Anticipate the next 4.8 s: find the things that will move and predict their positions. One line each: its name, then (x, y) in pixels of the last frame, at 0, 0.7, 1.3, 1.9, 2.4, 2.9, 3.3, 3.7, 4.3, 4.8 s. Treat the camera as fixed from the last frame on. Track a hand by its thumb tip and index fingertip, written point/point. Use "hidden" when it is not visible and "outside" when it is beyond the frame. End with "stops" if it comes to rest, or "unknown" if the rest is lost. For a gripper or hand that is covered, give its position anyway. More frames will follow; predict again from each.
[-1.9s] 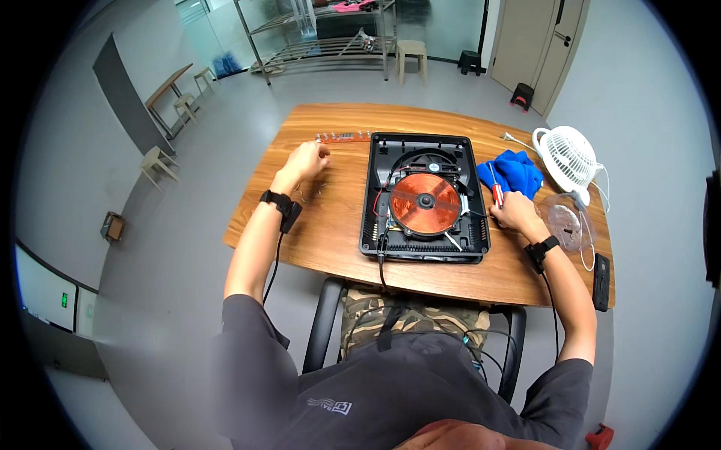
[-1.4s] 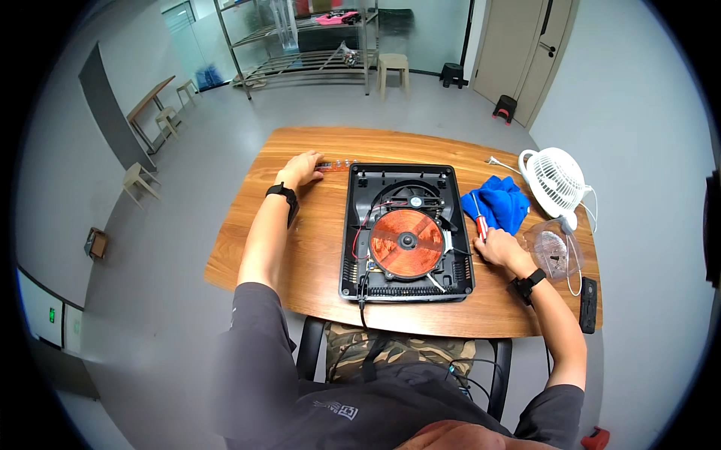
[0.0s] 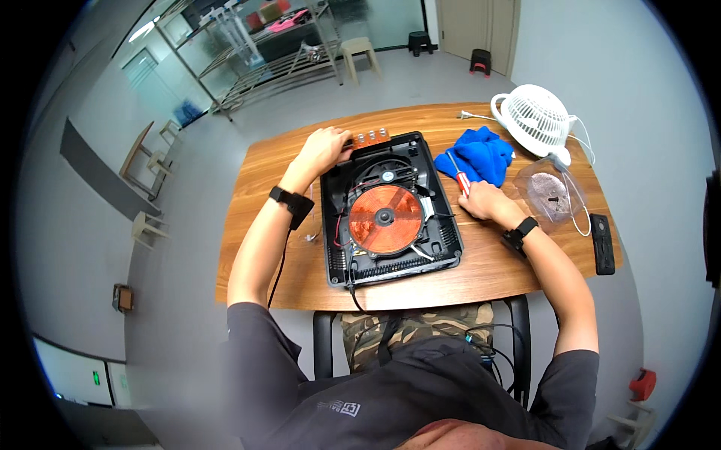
orange circuit board with white cable: (360, 141) (383, 152) (386, 151) (386, 152) (377, 156) (371, 156) (372, 157) (375, 156) stops
left hand: (348, 150)/(346, 139) (375, 162)/(375, 151) (380, 161)/(379, 150) (379, 162)/(377, 150) (370, 159)/(368, 143) (332, 178)/(332, 167) (336, 174)/(333, 162) stops
right hand: (460, 196)/(475, 197) (461, 197)/(476, 199) (460, 199)/(476, 201) (460, 198)/(478, 201) (465, 185)/(490, 185) (414, 150)/(412, 134) (410, 159)/(409, 145) (419, 156)/(412, 142) stops

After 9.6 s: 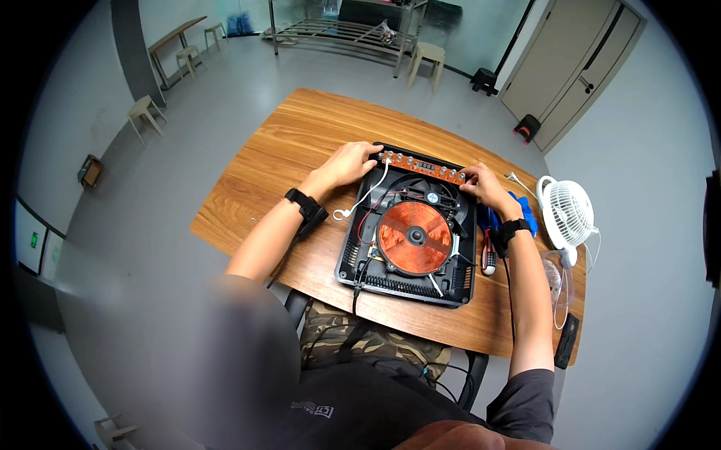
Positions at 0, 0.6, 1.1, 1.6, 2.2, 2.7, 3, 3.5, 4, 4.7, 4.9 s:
left hand: (375, 164)/(379, 149) (374, 191)/(377, 181) (362, 210)/(367, 201) (363, 211)/(362, 210) (362, 211)/(360, 207) (368, 218)/(362, 211) (357, 225)/(364, 217) (366, 226)/(366, 221) stops
right hand: (461, 187)/(460, 174) (462, 186)/(463, 173) (464, 183)/(463, 169) (401, 182)/(394, 176) (382, 198)/(376, 189) (377, 205)/(371, 199) (376, 204)/(368, 198) (379, 203)/(373, 198) (381, 202)/(376, 197) (429, 171)/(431, 168) (432, 174)/(433, 170)

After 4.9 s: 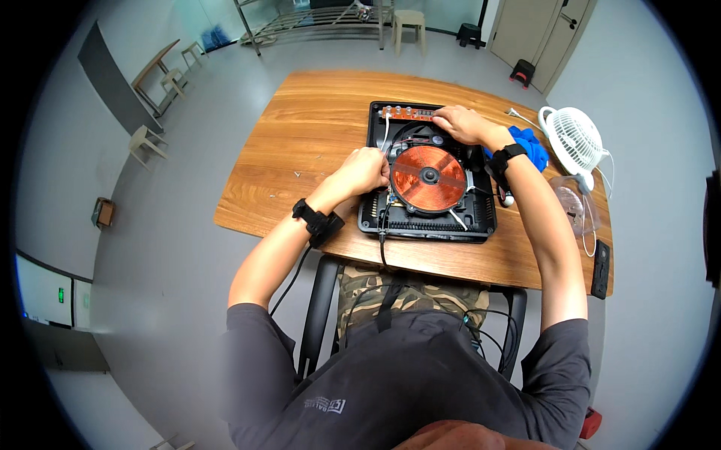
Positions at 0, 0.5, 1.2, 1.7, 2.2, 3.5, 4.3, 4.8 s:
left hand: (384, 182)/(380, 179) (380, 179)/(376, 179) (373, 121)/(376, 108) (378, 122)/(382, 111) (377, 119)/(382, 107) (373, 155)/(369, 130) (379, 155)/(374, 131) (311, 158)/(309, 146)
right hand: (433, 120)/(434, 118) (427, 123)/(428, 119) (431, 127)/(427, 121) (434, 134)/(429, 121) (453, 140)/(446, 122) (469, 161)/(466, 151) stops

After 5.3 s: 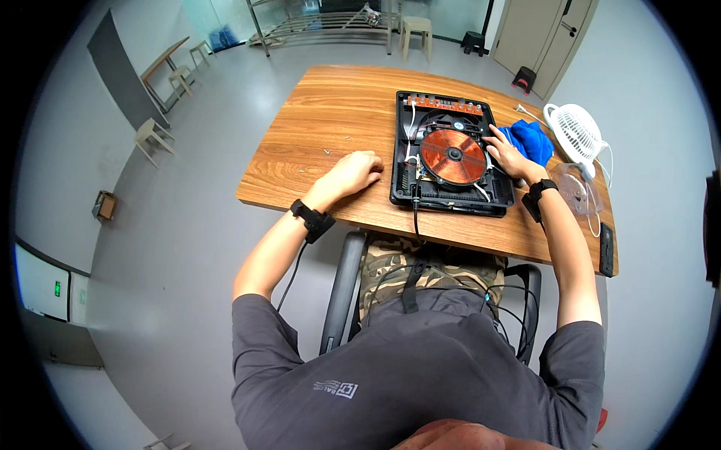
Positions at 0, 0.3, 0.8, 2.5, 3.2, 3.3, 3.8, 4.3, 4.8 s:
left hand: (377, 175)/(378, 168) (383, 181)/(384, 177) (382, 179)/(380, 179) (411, 139)/(412, 127) (415, 144)/(418, 133) (415, 144)/(418, 133) stops

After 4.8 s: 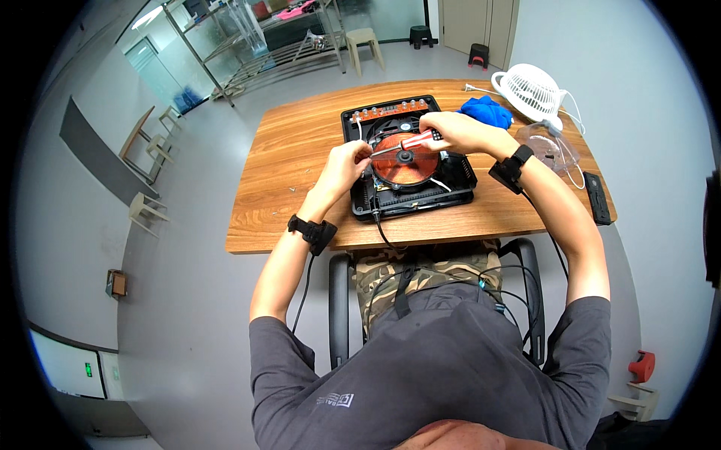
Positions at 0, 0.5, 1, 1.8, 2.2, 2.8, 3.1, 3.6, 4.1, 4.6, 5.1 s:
red and white screwdriver: (410, 143) (408, 143) (408, 144) (406, 108) (417, 64) (429, 70) (428, 73) (428, 74) (426, 75) (425, 73) (426, 69)
small metal screw: (370, 156) (368, 156) (371, 159) (390, 137) hidden hidden hidden hidden hidden hidden hidden
left hand: (369, 161)/(369, 151) (368, 160)/(367, 152) (370, 162)/(370, 154) (391, 148)/(392, 138) (419, 110)/(418, 103) (411, 117)/(411, 109) stops
right hand: (424, 147)/(428, 134) (423, 148)/(428, 135) (416, 144)/(425, 135) (413, 98)/(415, 87) (408, 53)/(419, 50) (421, 60)/(431, 57) (419, 63)/(429, 60) (419, 64)/(430, 62) (414, 65)/(429, 63) (418, 66)/(426, 61) (419, 59)/(430, 57)

